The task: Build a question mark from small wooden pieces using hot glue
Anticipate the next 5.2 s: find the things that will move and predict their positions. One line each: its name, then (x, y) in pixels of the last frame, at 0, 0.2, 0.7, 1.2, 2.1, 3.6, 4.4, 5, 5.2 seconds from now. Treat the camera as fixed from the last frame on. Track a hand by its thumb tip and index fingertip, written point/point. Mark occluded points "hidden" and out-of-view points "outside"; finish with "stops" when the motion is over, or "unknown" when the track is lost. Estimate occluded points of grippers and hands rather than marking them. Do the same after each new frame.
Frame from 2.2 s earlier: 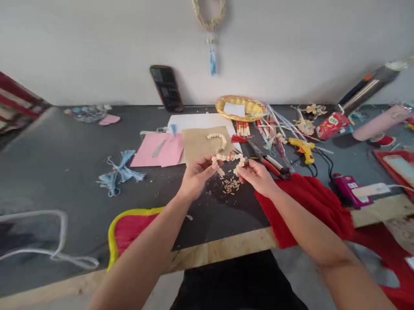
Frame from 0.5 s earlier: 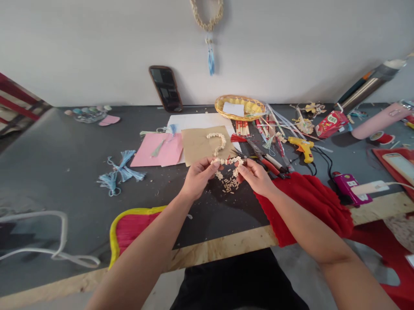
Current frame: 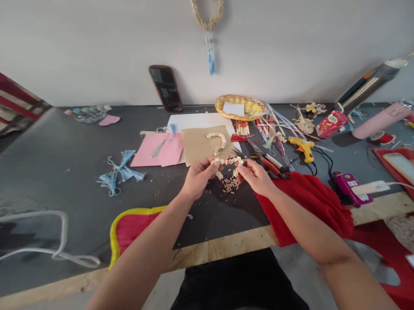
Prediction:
left hand: (220, 162)/(221, 165) (220, 162)/(221, 164) (225, 168)/(223, 165) (227, 171)/(224, 166) (227, 173)/(225, 167) (230, 172)/(227, 173) stops

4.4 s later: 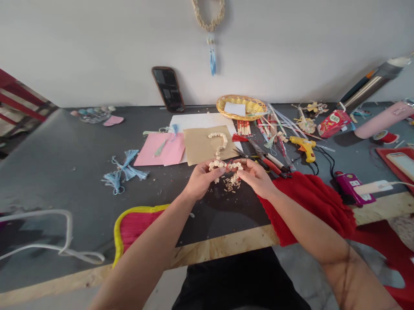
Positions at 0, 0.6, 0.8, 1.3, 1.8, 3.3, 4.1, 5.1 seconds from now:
left hand: (227, 168)/(226, 169) (228, 170)/(227, 169) (228, 171)/(227, 169) (224, 169)/(225, 167) (217, 164)/(219, 164) stops
right hand: (237, 170)/(233, 164) (236, 170)/(234, 171) (237, 168)/(235, 172) (238, 167)/(237, 170) (241, 165)/(240, 170) (242, 162)/(242, 165) stops

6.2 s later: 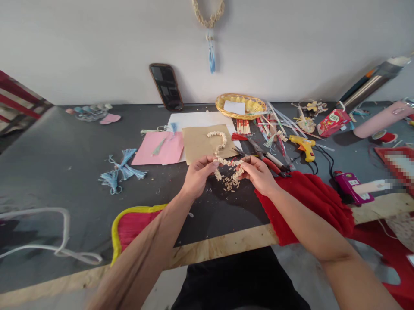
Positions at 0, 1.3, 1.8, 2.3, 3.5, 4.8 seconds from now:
left hand: (220, 162)/(218, 163) (218, 164)/(219, 162) (217, 161)/(219, 163) (219, 162)/(219, 163) (221, 163)/(222, 164) (229, 170)/(230, 168)
right hand: (241, 162)/(241, 165) (241, 162)/(240, 165) (241, 163)/(241, 165) (241, 162)/(241, 166) (238, 165)/(240, 165) (233, 171)/(238, 164)

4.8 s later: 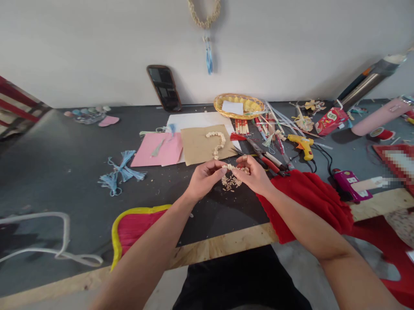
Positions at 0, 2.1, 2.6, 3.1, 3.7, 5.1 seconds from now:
heart-shaped wreath of wooden pieces: (232, 172) (283, 133) stops
red-handled scissors: (249, 155) (251, 162) (251, 162) (257, 161) stops
right hand: (232, 170)/(236, 164) (256, 170)/(253, 162) (255, 171)/(252, 163) (269, 168)/(265, 159) (269, 158)/(267, 157) (260, 164)/(256, 155)

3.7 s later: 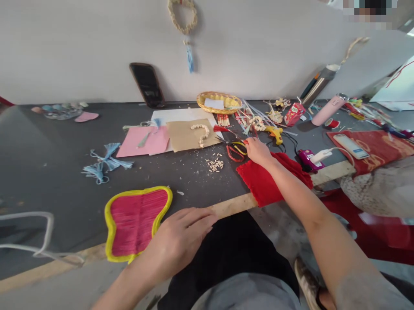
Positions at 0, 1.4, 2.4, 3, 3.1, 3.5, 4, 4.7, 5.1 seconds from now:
red-handled scissors: (237, 147) (235, 146) (252, 141) (249, 143) (249, 143) (247, 143) (246, 145) (243, 145) (242, 146)
left hand: (207, 225)/(219, 218) (186, 226)/(197, 218) (205, 157)/(215, 153) (211, 166)/(223, 163) (208, 164)/(219, 159) (206, 166)/(215, 162) (227, 167)/(227, 166) (198, 164)/(202, 161) (168, 173)/(172, 168)
right hand: (247, 145)/(246, 144) (240, 149)/(236, 143) (248, 142)/(252, 135) (244, 144)/(250, 137) (245, 144)/(250, 137) (244, 145)/(248, 137) (242, 147)/(246, 138) (240, 151)/(244, 140) (240, 153)/(243, 141)

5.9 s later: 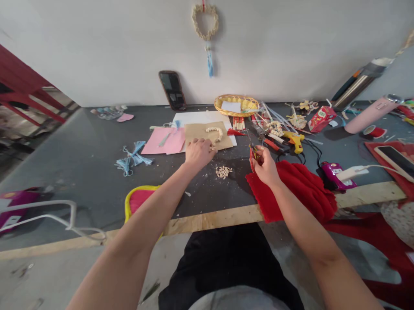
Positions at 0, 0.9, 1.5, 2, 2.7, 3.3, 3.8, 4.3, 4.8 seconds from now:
red-handled scissors: (252, 152) (245, 149) stops
small wooden piece: (212, 146) (210, 157) (205, 151) (205, 132) (206, 133) hidden hidden hidden hidden
left hand: (214, 150)/(211, 149) (208, 159)/(209, 156) (206, 151)/(207, 150) (204, 134)/(204, 135) (202, 140)/(206, 137) (208, 140)/(210, 141) (207, 140)/(208, 137) (209, 143)/(211, 144) (212, 153)/(214, 153)
right hand: (251, 160)/(255, 147) (243, 155)/(242, 139) (248, 154)/(246, 151) (247, 154)/(244, 150) (246, 155)/(243, 152) stops

